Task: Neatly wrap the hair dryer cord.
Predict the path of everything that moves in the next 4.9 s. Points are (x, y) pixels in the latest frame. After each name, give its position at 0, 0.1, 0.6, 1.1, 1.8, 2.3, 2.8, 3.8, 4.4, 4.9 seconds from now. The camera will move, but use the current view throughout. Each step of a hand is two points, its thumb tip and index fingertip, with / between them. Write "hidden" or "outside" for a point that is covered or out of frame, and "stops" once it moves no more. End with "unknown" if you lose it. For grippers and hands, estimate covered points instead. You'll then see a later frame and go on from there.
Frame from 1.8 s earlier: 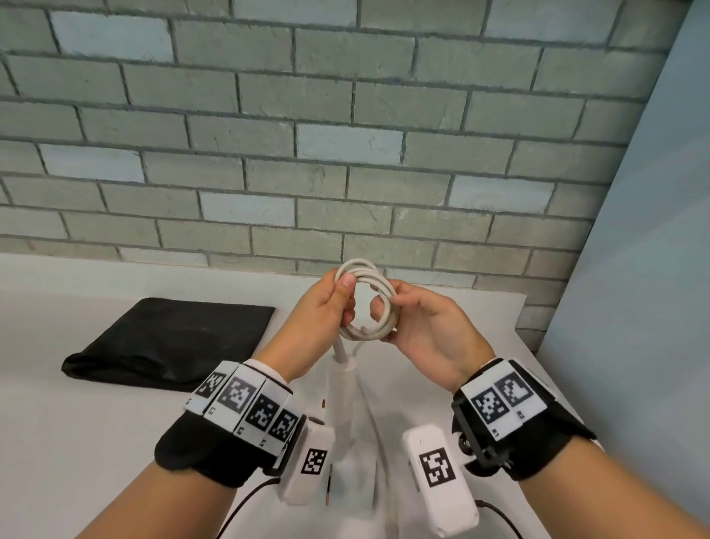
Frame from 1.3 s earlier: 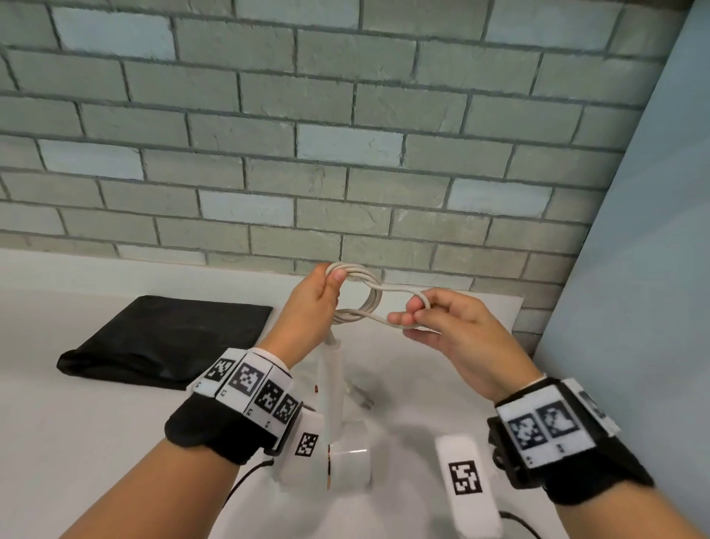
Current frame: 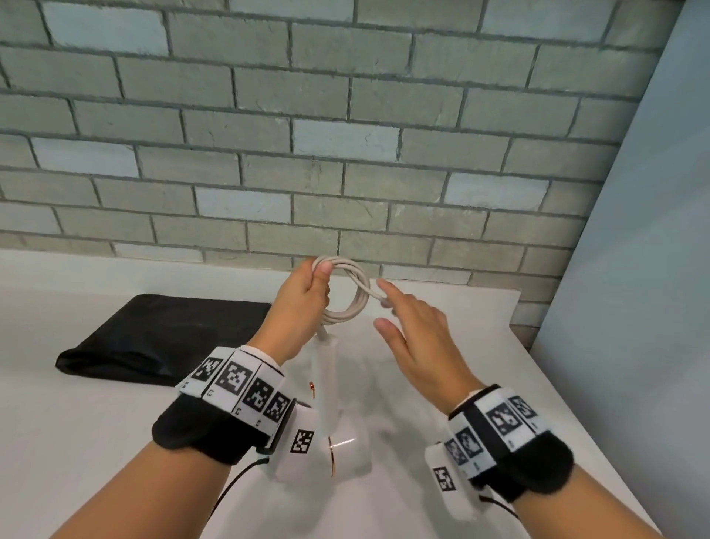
white hair dryer with cord: (325, 380) (326, 379) (336, 386) (334, 378) (336, 369) (328, 366) (332, 370) (364, 396) (359, 396) (356, 389)
left hand: (328, 256)/(338, 270) (324, 258)/(335, 275) (325, 263)/(340, 277) (330, 259)/(343, 276) (326, 253)/(335, 271) (321, 250)/(328, 265) (316, 253)/(330, 265) (345, 272)/(355, 289) (351, 272)/(366, 286) (351, 267)/(363, 284)
right hand: (381, 317)/(372, 287) (386, 305)/(372, 295) (374, 293)/(355, 291) (357, 286)/(355, 290) (408, 310)/(400, 318) (459, 317)/(431, 323) (419, 347)/(402, 334) (398, 311)/(389, 310) (386, 294)/(383, 298) (384, 340)/(383, 334)

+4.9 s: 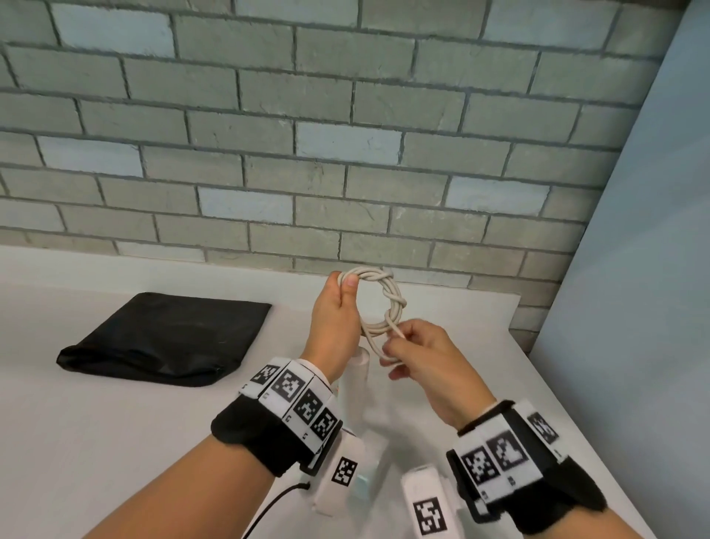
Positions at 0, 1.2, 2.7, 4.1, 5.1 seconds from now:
white hair dryer with cord: (355, 389) (367, 388) (364, 396) (358, 410) (359, 436)
left hand: (351, 268)/(363, 285) (374, 272)/(377, 294) (377, 271)/(372, 278) (403, 276)/(385, 303) (380, 267)/(378, 290)
right hand: (383, 341)/(382, 335) (399, 376)/(402, 388) (380, 320)/(380, 311) (406, 312)/(410, 317) (435, 287)/(422, 282)

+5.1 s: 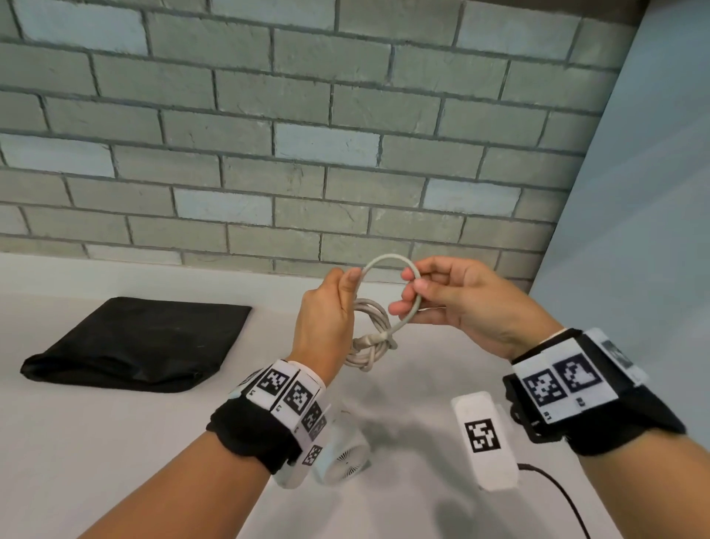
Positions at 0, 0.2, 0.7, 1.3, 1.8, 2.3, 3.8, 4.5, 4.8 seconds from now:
left hand: (357, 266)/(357, 290) (359, 274)/(358, 294) (366, 268)/(365, 303) (371, 271)/(359, 303) (389, 306)/(387, 297) (391, 303)/(388, 306) (372, 286)/(366, 290) (353, 277)/(359, 287) (356, 282)/(359, 289)
right hand: (411, 285)/(398, 280) (415, 249)/(399, 252) (377, 295)/(365, 278) (374, 315)/(355, 302) (381, 320)/(377, 330) (384, 327)/(377, 323) (438, 287)/(421, 306) (405, 316)/(393, 314) (393, 308)/(379, 314)

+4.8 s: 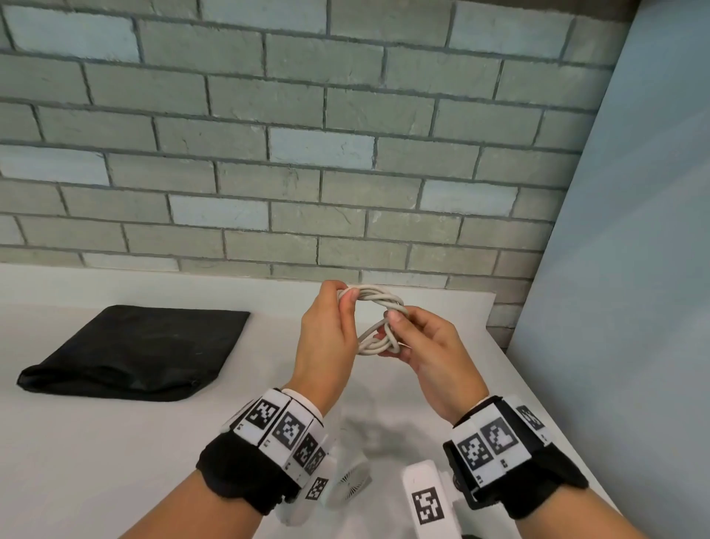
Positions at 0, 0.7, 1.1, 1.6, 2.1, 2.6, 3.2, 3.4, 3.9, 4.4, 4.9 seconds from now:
white hair dryer with cord: (344, 450) (346, 451) (351, 457) (349, 455) (343, 406) (346, 405) stops
left hand: (351, 287)/(355, 294) (364, 291)/(362, 290) (373, 291)/(371, 298) (359, 282)/(360, 287) (342, 281)/(354, 290) (337, 287)/(348, 296) (348, 290)/(358, 288) (348, 290)/(358, 287) (351, 289)/(352, 271) (360, 287)/(369, 285) (363, 287)/(369, 285)
right hand: (390, 313)/(376, 319) (373, 337)/(369, 301) (395, 349)/(392, 319) (417, 324)/(412, 306) (406, 323)/(393, 320) (391, 329)/(387, 328) (377, 320)/(377, 311) (376, 320)/(386, 310) (378, 325)/(377, 303) (377, 325)/(366, 323) (376, 326)/(371, 308)

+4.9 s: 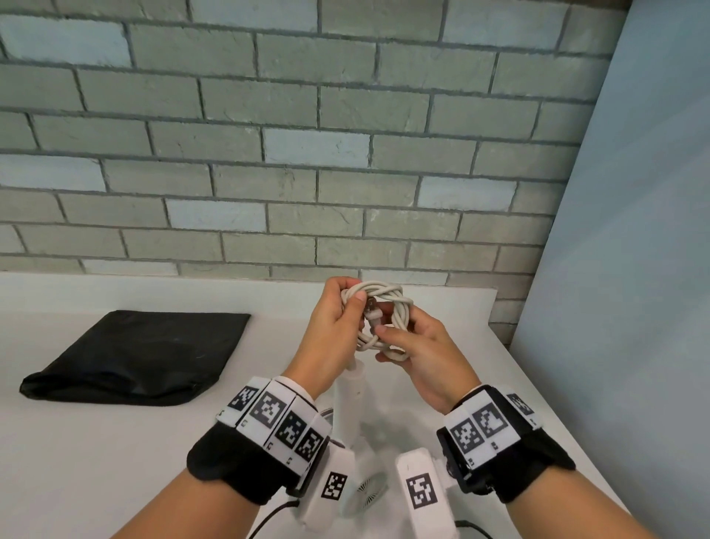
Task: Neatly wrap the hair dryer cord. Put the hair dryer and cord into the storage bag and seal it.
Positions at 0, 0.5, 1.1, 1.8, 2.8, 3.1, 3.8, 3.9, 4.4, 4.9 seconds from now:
white hair dryer with cord: (348, 406) (358, 405) (366, 399) (367, 403) (362, 399) (365, 400) (353, 405) (357, 401) (381, 411) (376, 419)
left hand: (359, 287)/(365, 285) (374, 277)/(380, 285) (377, 294)/(374, 279) (350, 284)/(340, 289) (351, 261)/(355, 267) (355, 255)/(363, 289) (312, 258)/(329, 281) (302, 266)/(318, 288) (303, 405)/(307, 425) (285, 407)/(265, 421)
right hand: (373, 327)/(367, 308) (387, 330)/(381, 290) (387, 308)/(388, 303) (389, 289)/(390, 268) (376, 295)/(367, 278) (374, 290)/(362, 248) (348, 406)/(339, 367) (349, 401)/(342, 358) (380, 431)/(354, 421) (375, 443)/(338, 429)

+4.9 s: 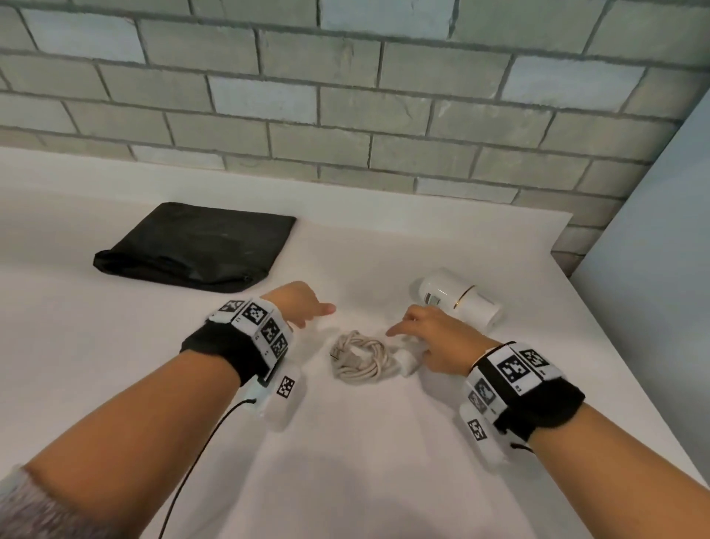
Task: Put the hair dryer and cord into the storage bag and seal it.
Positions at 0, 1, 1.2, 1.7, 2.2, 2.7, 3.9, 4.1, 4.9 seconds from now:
white hair dryer with cord: (427, 328) (351, 354) (351, 354) (351, 354) (428, 318) (338, 352) (311, 309) (307, 315) hidden
black zippered storage bag: (200, 246) (238, 289) (274, 299) (291, 295) (293, 289) (306, 288) (333, 282) (333, 292) (337, 317)
left hand: (334, 307)/(314, 318) (290, 261)/(303, 276) (248, 306)/(271, 322) (238, 308)/(236, 277) (243, 318)/(257, 274) (260, 322)/(292, 273) (271, 321)/(282, 266) (247, 337)/(279, 306) (298, 364)/(286, 382)
right hand: (422, 350)/(385, 333) (321, 265)/(317, 259) (356, 241)/(348, 244) (394, 382)/(356, 334) (397, 350)/(371, 326) (344, 392)/(287, 365) (311, 319)/(303, 294) (291, 324)/(292, 298) (432, 296)/(446, 292)

